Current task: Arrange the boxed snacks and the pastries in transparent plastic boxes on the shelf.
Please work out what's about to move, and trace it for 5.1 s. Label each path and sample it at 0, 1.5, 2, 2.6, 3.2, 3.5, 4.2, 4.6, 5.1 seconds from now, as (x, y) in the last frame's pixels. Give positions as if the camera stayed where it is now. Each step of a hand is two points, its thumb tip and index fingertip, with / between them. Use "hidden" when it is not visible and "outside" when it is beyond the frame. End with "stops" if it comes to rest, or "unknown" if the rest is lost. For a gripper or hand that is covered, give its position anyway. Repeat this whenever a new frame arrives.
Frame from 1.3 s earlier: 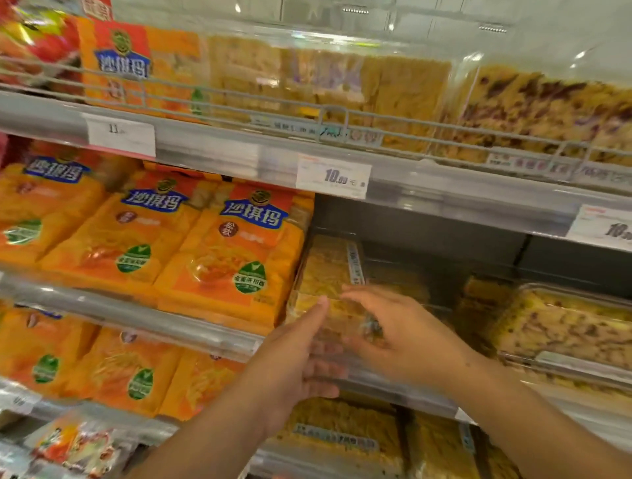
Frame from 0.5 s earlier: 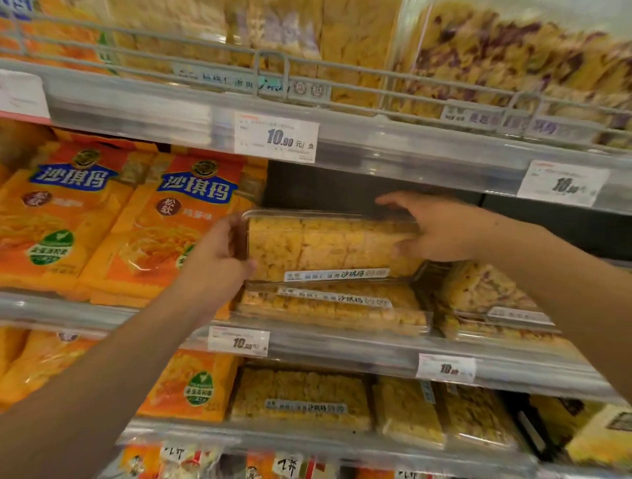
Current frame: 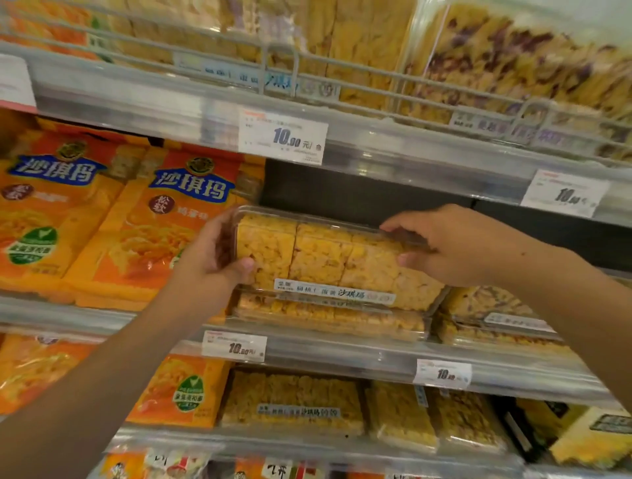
clear box of almond sachima pastry: (401, 415) (401, 415) (401, 415) (381, 406) (309, 390) (296, 386) stops
left hand: (248, 264)/(246, 211) (334, 407)/(344, 360) (414, 419)/(389, 430) (356, 422)/(341, 406) (231, 381)/(238, 360) (220, 381)/(232, 356) (228, 387)/(229, 364) (229, 388)/(232, 358) (222, 393)/(202, 366)
right hand: (390, 257)/(373, 221) (444, 413)/(427, 393) (434, 428)/(418, 447) (374, 454)/(364, 466) (374, 408)/(385, 380) (366, 403)/(370, 381) (367, 406)/(364, 390) (369, 407)/(365, 396) (372, 428)/(377, 391)

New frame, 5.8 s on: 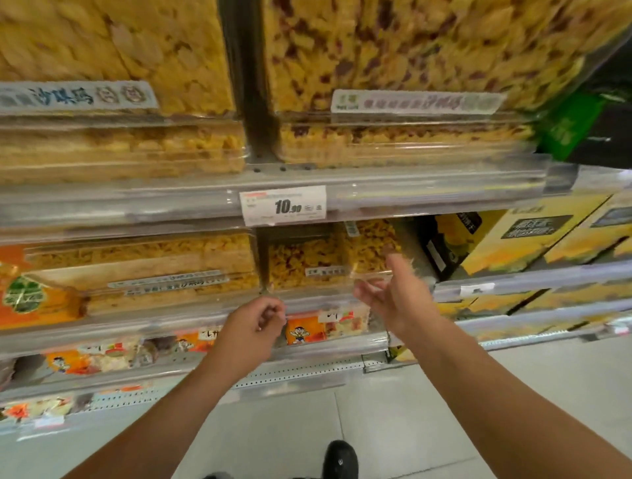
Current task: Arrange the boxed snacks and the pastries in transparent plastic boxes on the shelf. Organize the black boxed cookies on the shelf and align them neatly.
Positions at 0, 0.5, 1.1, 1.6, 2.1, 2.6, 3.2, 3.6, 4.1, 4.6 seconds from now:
clear box of cranberry sachima pastry: (370, 247) (379, 245) (355, 243) (354, 242) (358, 246) (394, 251) stops
left hand: (284, 317)/(293, 310) (317, 271)/(321, 252) (278, 243)/(281, 210) (269, 245)/(265, 219) (276, 253)/(279, 213) (374, 286)/(391, 250) (488, 222)/(510, 161) (491, 217)/(497, 160) (521, 209)/(519, 146) outside
right hand: (375, 252)/(376, 262) (416, 257)/(432, 227) (416, 240)/(425, 199) (410, 248)/(413, 213) (408, 250)/(410, 224) (450, 260)/(464, 223) outside outside outside outside

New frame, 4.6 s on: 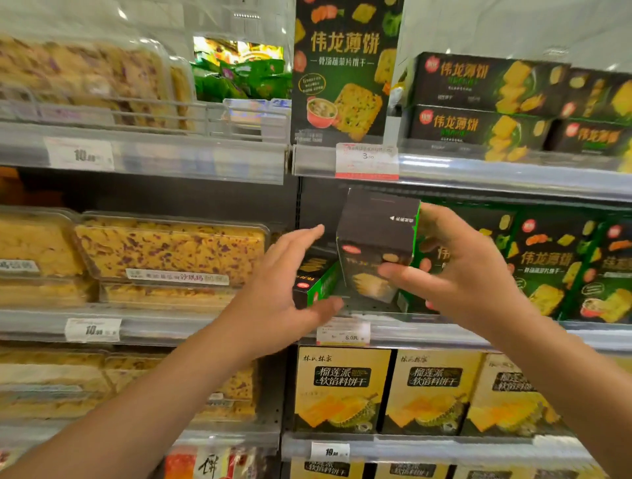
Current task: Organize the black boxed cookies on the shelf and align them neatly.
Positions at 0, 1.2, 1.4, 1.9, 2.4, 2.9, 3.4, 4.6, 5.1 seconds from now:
slim black cookie box: (375, 247) (204, 49) (210, 57) (200, 56) stops
slim black cookie box: (314, 277) (314, 277) (314, 277) (314, 277) (297, 286) (295, 283) hidden (244, 54) (245, 55)
left hand: (349, 302)/(330, 229) (182, 141)/(163, 104) (183, 141)/(163, 103) (181, 142)/(162, 103) (259, 151)/(262, 116) (263, 152)/(263, 121) unknown
right hand: (385, 269)/(391, 208) outside (198, 2)/outside (186, 5)/outside (277, 330)/(279, 275) (294, 322)/(280, 265) unknown

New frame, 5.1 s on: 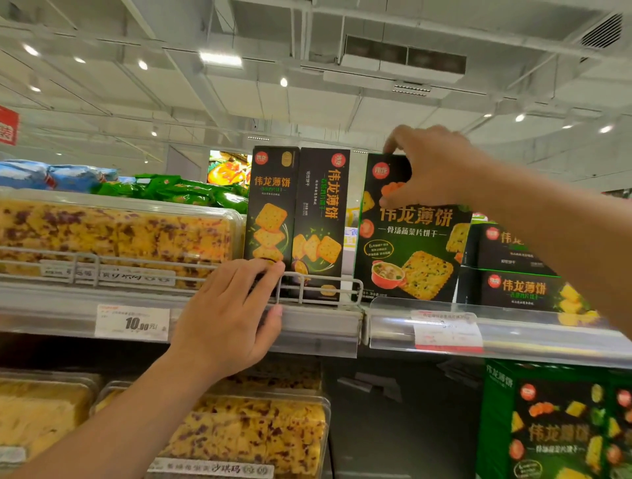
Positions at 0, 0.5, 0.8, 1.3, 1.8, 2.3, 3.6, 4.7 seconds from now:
slim black cookie box: (320, 222) (320, 222) (320, 222) (320, 222) (320, 222) (320, 222) (319, 222) (396, 281)
large black and green cracker box: (413, 229) (485, 204) (573, 357) (445, 444) (429, 435) (439, 435) (442, 425) (442, 425)
left hand: (275, 301)/(272, 261) (288, 301)/(288, 265) (339, 317)/(343, 280) (367, 324)/(372, 281) (369, 322)/(374, 281) (370, 321)/(373, 279) (300, 291)/(293, 267) (297, 293)/(296, 270)
right hand: (376, 201)/(386, 153) (458, 195)/(460, 93) (561, 367)/(565, 202) (462, 464)/(456, 379) (419, 415)/(404, 349) (423, 402)/(404, 336) (304, 236)/(332, 209) (414, 277)/(379, 254)

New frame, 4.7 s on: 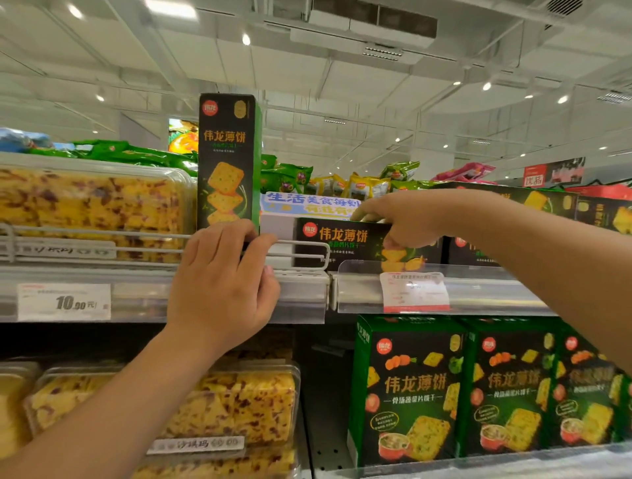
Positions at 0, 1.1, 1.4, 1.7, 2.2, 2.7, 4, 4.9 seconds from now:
slim black cookie box: (227, 173) (230, 172) (265, 121) (336, 135) (374, 198) (373, 197) hidden hidden
left hand: (260, 260)/(258, 236) (269, 260)/(266, 237) (277, 266)/(274, 238) (309, 258)/(298, 244) (303, 263)/(294, 249) (303, 261)/(294, 247) (577, 337)/(575, 288) outside
right hand: (384, 240)/(348, 218) (219, 197)/(257, 172) (262, 143)/(289, 118) (343, 147)/(333, 115) (381, 192)/(354, 173) (401, 200)/(385, 156) outside outside

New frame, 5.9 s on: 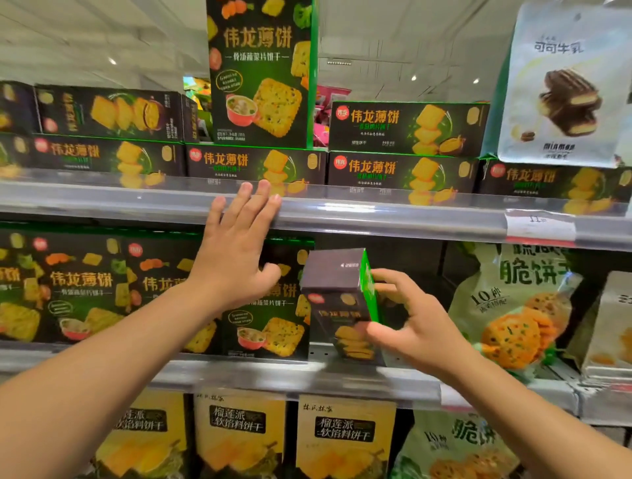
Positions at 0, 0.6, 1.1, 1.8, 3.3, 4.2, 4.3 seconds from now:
slim black cookie box: (343, 306) (237, 241) (157, 182) (160, 178) (292, 202) stops
large black and green cracker box: (262, 59) (262, 59) (262, 59) (269, 66) (381, 302) (362, 308) (363, 306)
left hand: (273, 263)/(275, 196) (228, 228)/(247, 192) (141, 142)/(169, 149) (142, 134)/(172, 140) (273, 183)/(280, 168) stops
right hand: (360, 326)/(361, 271) (245, 219)/(265, 190) (219, 78)/(226, 50) (226, 38)/outside (379, 328)/(393, 257) (346, 260)/(342, 233) (346, 260)/(343, 233)

